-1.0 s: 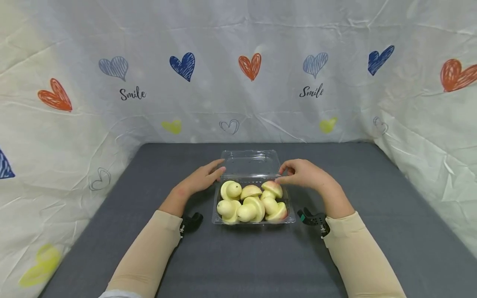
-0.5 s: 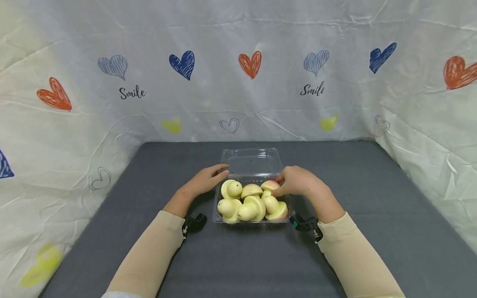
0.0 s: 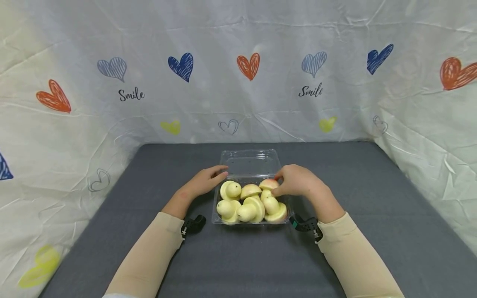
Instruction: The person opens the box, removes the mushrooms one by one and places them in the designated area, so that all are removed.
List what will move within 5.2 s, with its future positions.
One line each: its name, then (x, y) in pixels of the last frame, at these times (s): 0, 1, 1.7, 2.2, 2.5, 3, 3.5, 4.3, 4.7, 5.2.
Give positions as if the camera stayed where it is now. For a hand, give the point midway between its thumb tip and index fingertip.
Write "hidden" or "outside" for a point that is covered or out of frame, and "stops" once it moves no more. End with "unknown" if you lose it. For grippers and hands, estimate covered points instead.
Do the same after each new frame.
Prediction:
pale yellow mushroom with pink cap: (268, 188) (278, 175) (294, 170) (296, 174) (295, 177) (292, 179) stops
right hand: (272, 188) (285, 173) (300, 168) (300, 171) (298, 173) (295, 174) (297, 168) (271, 171) (257, 182) (248, 188)

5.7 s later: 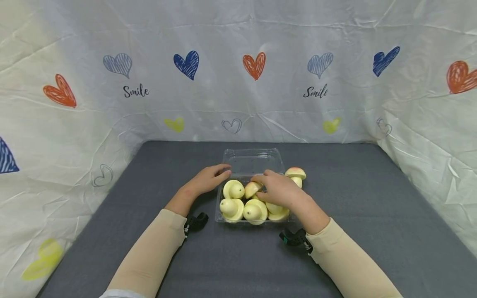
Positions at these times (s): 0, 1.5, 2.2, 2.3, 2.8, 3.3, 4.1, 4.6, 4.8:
pale yellow mushroom with pink cap: (255, 191) (267, 178) (278, 176) (280, 175) (290, 171) (300, 170) (314, 171) (316, 173) (317, 175)
right hand: (252, 189) (267, 176) (279, 172) (281, 171) (292, 168) (302, 166) (316, 166) (319, 168) (319, 169)

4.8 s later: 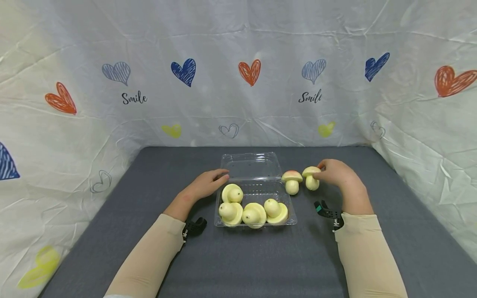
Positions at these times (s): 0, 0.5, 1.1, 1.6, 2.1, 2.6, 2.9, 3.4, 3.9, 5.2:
right hand: (314, 172) (313, 175) (311, 176) (309, 171) (300, 169) (291, 178) (283, 186) (283, 207) (286, 212) (278, 204)

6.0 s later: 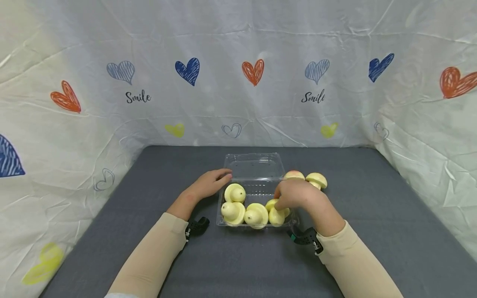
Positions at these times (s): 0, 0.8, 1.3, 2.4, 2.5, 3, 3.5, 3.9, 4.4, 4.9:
pale yellow mushroom with pink cap: (277, 212) (278, 202) (286, 195) (311, 183) (314, 183) (325, 180) (334, 180) (337, 180) stops
right hand: (281, 207) (280, 199) (287, 192) (312, 180) (314, 179) (323, 177) (332, 176) (337, 176) stops

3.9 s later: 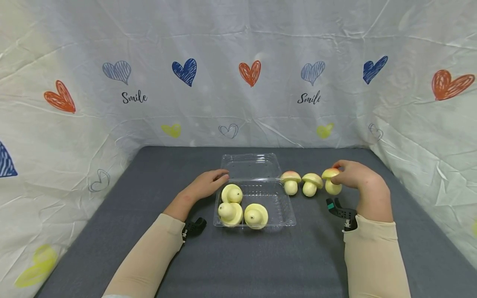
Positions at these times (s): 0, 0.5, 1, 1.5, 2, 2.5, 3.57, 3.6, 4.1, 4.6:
right hand: (332, 176) (333, 177) (332, 179) (330, 180) (330, 177) (327, 170) (287, 176) (286, 176) (268, 189) (260, 203)

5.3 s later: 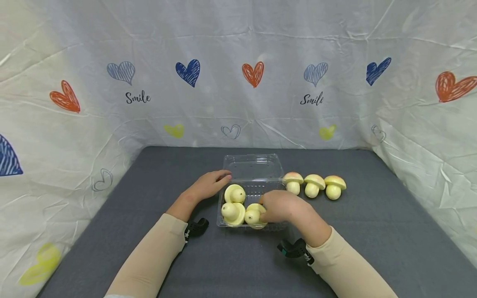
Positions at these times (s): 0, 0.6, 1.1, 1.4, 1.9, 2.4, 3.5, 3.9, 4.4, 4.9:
pale yellow mushroom with pink cap: (256, 216) (255, 214) (256, 214) (255, 214) (261, 211) (266, 206) (284, 200) (288, 197) (296, 194) (301, 194)
right hand: (266, 217) (262, 213) (260, 211) (262, 214) (263, 206) (269, 202) (287, 196) (292, 192) (301, 191) (306, 192)

